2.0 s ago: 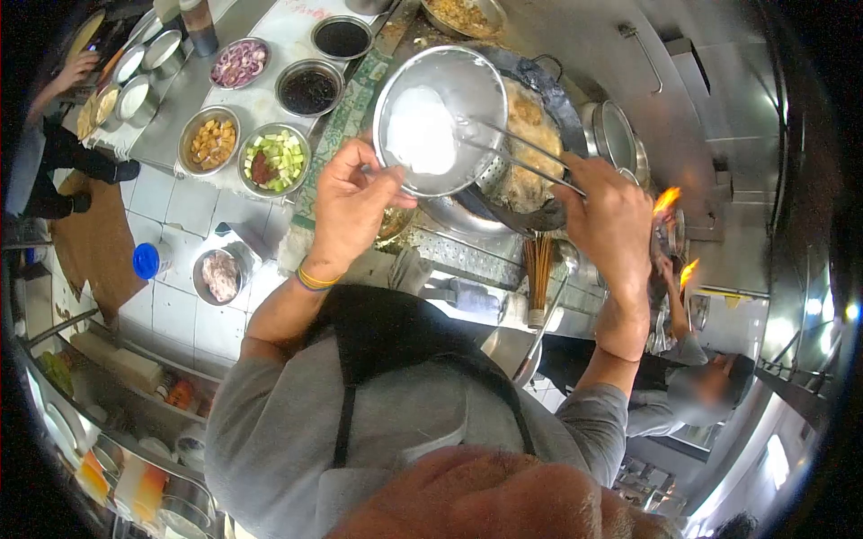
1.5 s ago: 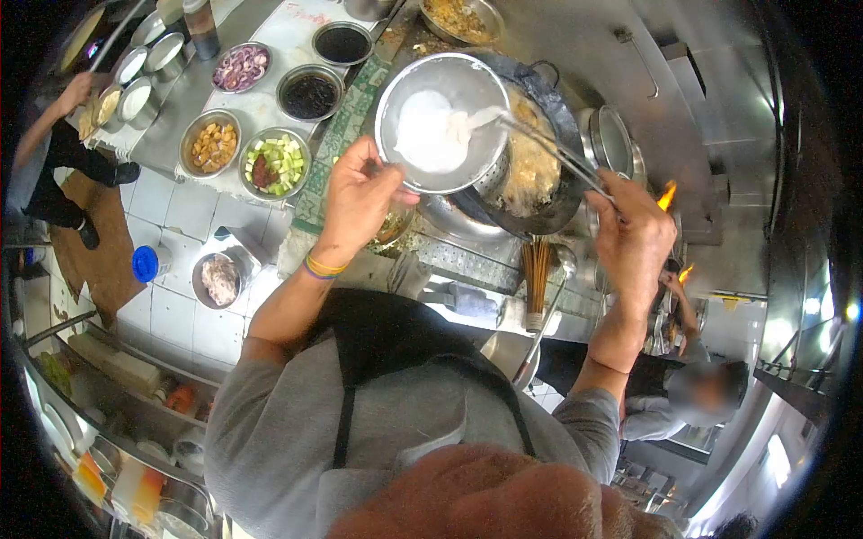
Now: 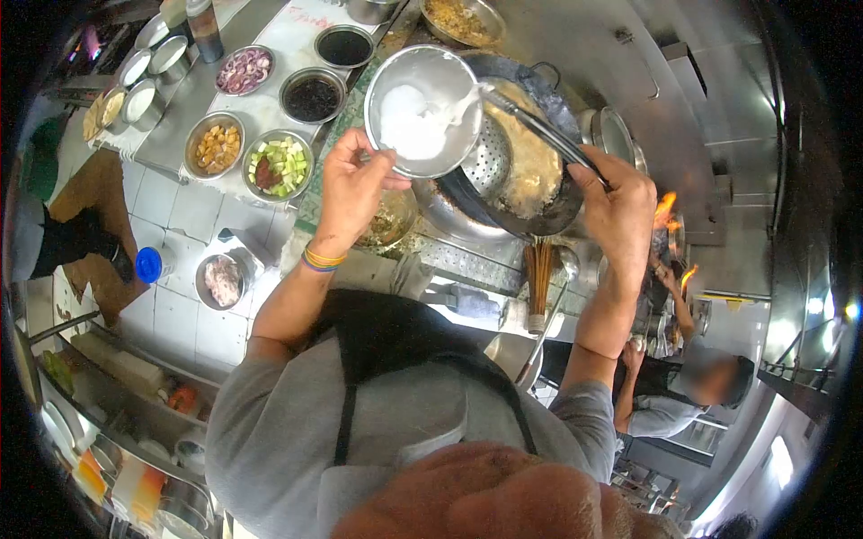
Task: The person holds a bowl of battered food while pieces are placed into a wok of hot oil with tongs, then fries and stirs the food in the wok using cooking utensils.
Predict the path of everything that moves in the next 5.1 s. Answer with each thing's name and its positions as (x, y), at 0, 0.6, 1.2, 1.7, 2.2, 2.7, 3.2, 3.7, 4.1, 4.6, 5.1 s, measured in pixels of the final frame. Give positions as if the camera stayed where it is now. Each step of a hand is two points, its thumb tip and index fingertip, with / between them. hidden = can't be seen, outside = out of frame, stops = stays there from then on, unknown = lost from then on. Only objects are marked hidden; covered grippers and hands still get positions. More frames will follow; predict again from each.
steel mixing bowl: (423, 112) (392, 102) (436, 112) (442, 119) (432, 113) (419, 108) (406, 112) (456, 134) (471, 129) (470, 126) (463, 111)
metal tongs: (545, 132) (536, 98) (512, 129) (517, 142) (528, 147) (572, 120) (604, 120) (548, 168) (522, 184) (596, 175) (623, 214)
battered food pieces: (414, 128) (386, 118) (419, 131) (427, 138) (422, 131) (413, 124) (398, 127) (441, 157) (453, 148) (460, 147) (455, 124)
left hand: (392, 152)/(381, 154) (361, 146)/(349, 149) (400, 156)/(384, 159) (406, 160)/(393, 161) (398, 154)/(388, 155) (386, 151)/(378, 152) (372, 159)/(361, 161) (418, 174)/(406, 175) (431, 174)/(421, 177) (437, 163)/(431, 163) (431, 149)/(422, 150)
right hand: (579, 166)/(586, 149) (553, 117)/(564, 112) (545, 158)/(550, 140) (550, 176)/(558, 162) (562, 177)/(569, 161) (591, 144)/(601, 140) (617, 155)/(626, 142) (579, 201)/(585, 184) (558, 216)/(566, 199) (621, 216)/(631, 202) (630, 243)/(641, 239)

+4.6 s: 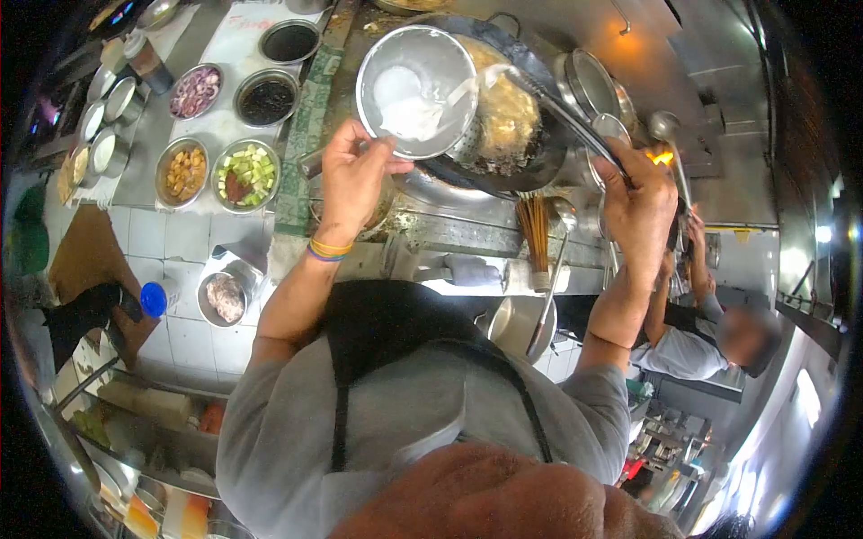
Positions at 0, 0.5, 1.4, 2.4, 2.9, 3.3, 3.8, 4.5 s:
steel mixing bowl: (417, 93) (405, 79) (437, 112) (384, 104) (440, 121) (424, 109) (433, 110) (415, 87)
metal tongs: (566, 119) (610, 156) (497, 153) (565, 158) (481, 154) (472, 159) (478, 157) (555, 171)
battered food pieces: (411, 117) (393, 95) (415, 130) (370, 118) (420, 139) (413, 131) (431, 133) (498, 102)
left hand: (390, 138)/(383, 140) (379, 126)/(370, 129) (394, 165)/(381, 167) (346, 151)/(337, 152) (394, 172)/(379, 169) (386, 163)/(372, 160) (394, 161)/(380, 161) (387, 127)/(378, 126)
right hand: (603, 160)/(612, 143) (622, 186)/(633, 180) (545, 185)/(548, 156) (583, 185)/(594, 177) (530, 183)/(534, 161) (522, 187)/(523, 162) (522, 186)/(527, 165) (572, 198)/(580, 186)

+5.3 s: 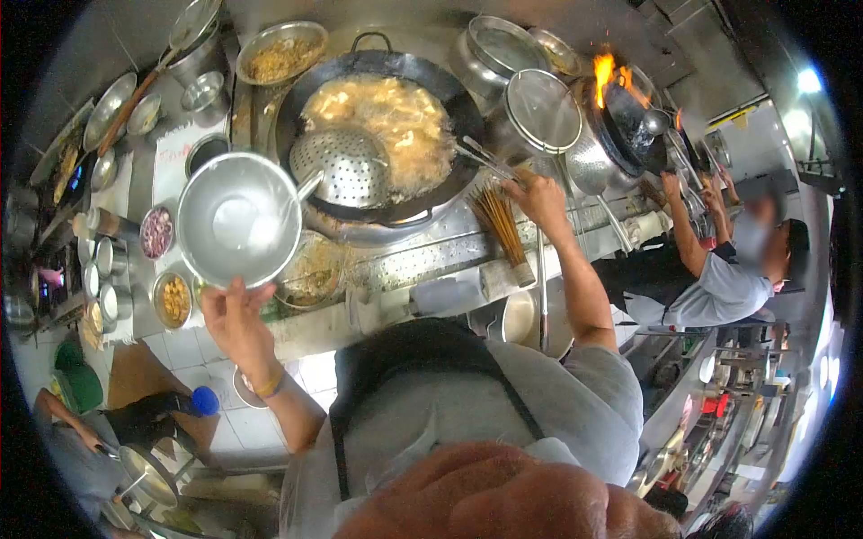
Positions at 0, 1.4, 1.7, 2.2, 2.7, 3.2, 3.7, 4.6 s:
steel mixing bowl: (239, 221) (284, 230) (320, 207) (411, 235) (389, 265) (421, 293) (503, 355) (679, 420)
metal tongs: (491, 160) (583, 103) (519, 252) (492, 256) (495, 271) stops
left hand: (234, 281)/(228, 287) (262, 276)/(256, 279) (290, 253)/(281, 253) (359, 282)/(351, 282) (371, 304)/(364, 307) (412, 336)/(403, 329) (510, 401)/(505, 397) (526, 444)/(524, 439)
right hand: (510, 181)/(520, 169) (594, 125)/(600, 110) (538, 276)/(541, 260) (498, 284)/(508, 266) (508, 312)/(522, 294) (486, 375)/(484, 362) (534, 430)/(527, 431) (584, 475)/(579, 472)

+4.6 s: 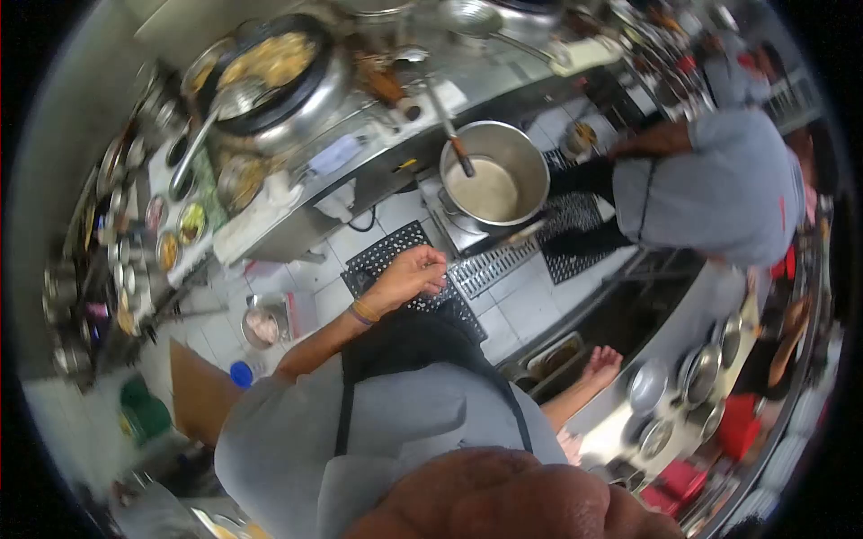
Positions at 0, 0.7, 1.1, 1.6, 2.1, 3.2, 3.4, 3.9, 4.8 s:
long-handled wire mesh strainer: outside outside outside outside outside (187, 35) (210, 67) (233, 27) (239, 16)
left hand: (443, 267)/(444, 264) (288, 241)/(293, 239) (265, 259)/(267, 260) (270, 254)/(272, 256) (285, 251)/(286, 253) (272, 285)/(275, 286) (273, 282)/(274, 282) (281, 288)/(282, 289) (270, 274)/(266, 272)
right hand: (620, 354)/(613, 351) (461, 45)/(455, 51) (406, 22)/(392, 29) outside outside (273, 50)/(265, 46) (278, 60)/(273, 60) (306, 48)/(304, 47) (319, 75)/(316, 68)

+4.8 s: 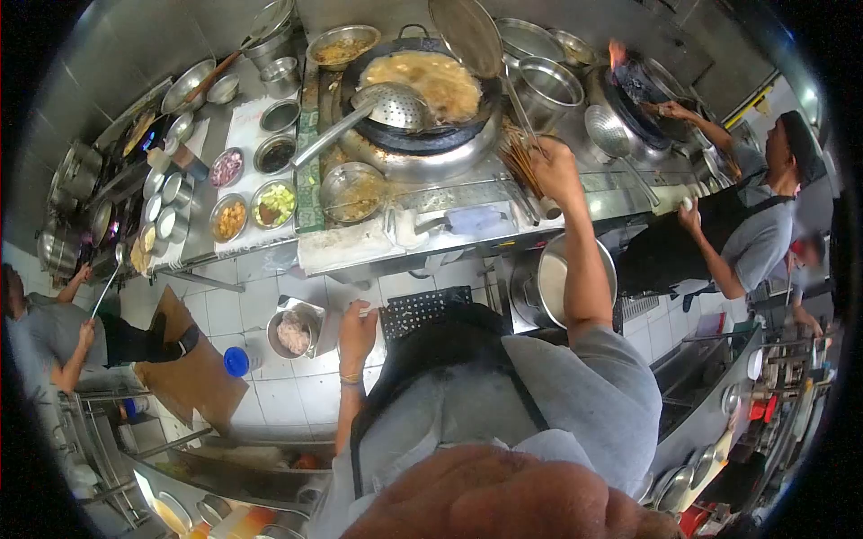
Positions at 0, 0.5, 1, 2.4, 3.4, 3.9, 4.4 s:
long-handled wire mesh strainer: (465, 32) (467, 31) (420, 46) (456, 71) (476, 68) (466, 66) (402, 4)
left hand: (375, 314)/(368, 309) (386, 317)/(381, 313) (374, 323)/(366, 318) (372, 328)/(365, 323) (362, 338)/(355, 335) (349, 334)/(343, 330) (369, 325)/(363, 321)
right hand: (528, 154)/(524, 143) (510, 124)/(507, 120) (488, 111)/(483, 107) (494, 133)/(491, 127) (513, 146)/(510, 147) (510, 132)/(504, 126) (474, 109)/(470, 97)

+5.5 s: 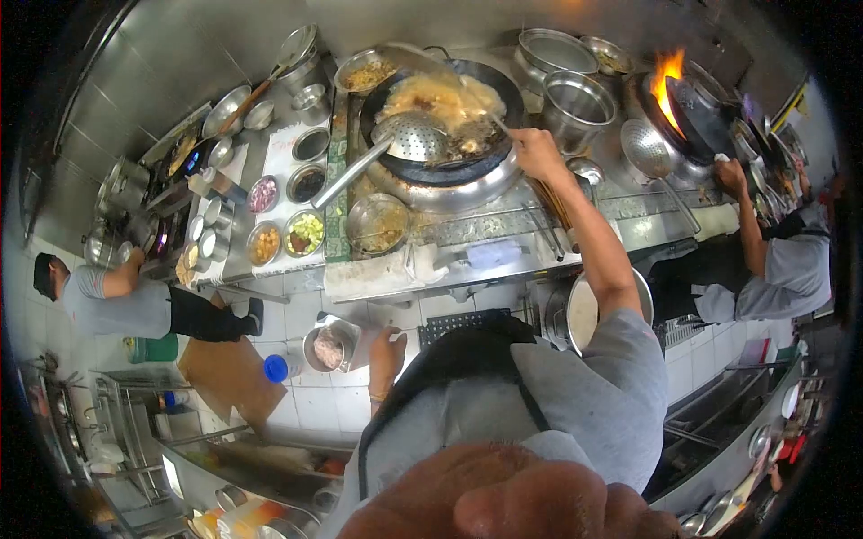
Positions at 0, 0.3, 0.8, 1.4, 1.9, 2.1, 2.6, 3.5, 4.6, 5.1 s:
long-handled wire mesh strainer: (418, 62) (454, 70) (453, 63) (472, 63) (491, 75) (487, 87) (479, 74) (434, 75) (436, 111) (449, 107)
perforated steel skimmer: (411, 139) (411, 139) (411, 139) (411, 139) (411, 139) (411, 139) (411, 139) (411, 139) (417, 124) (420, 105)
battered food pieces: (444, 101) (444, 101) (444, 101) (444, 101) (444, 101) (450, 107) (460, 95) (393, 149) stops
left hand: (404, 337)/(398, 331) (407, 338)/(401, 332) (417, 328)/(411, 321) (425, 329)/(418, 323) (439, 314)/(432, 307) (441, 316)/(436, 314) (424, 394)/(419, 398) (343, 329)/(339, 330) (342, 160)/(340, 144) (339, 138)/(338, 130)
right hand: (517, 143)/(509, 131) (531, 146)/(525, 138) (529, 181)/(524, 166) (547, 195)/(545, 180) (532, 160)/(526, 159) (528, 159)/(520, 153) (524, 159)/(517, 154) (492, 187)/(494, 172) (500, 219)/(500, 206) (509, 205)/(509, 195)

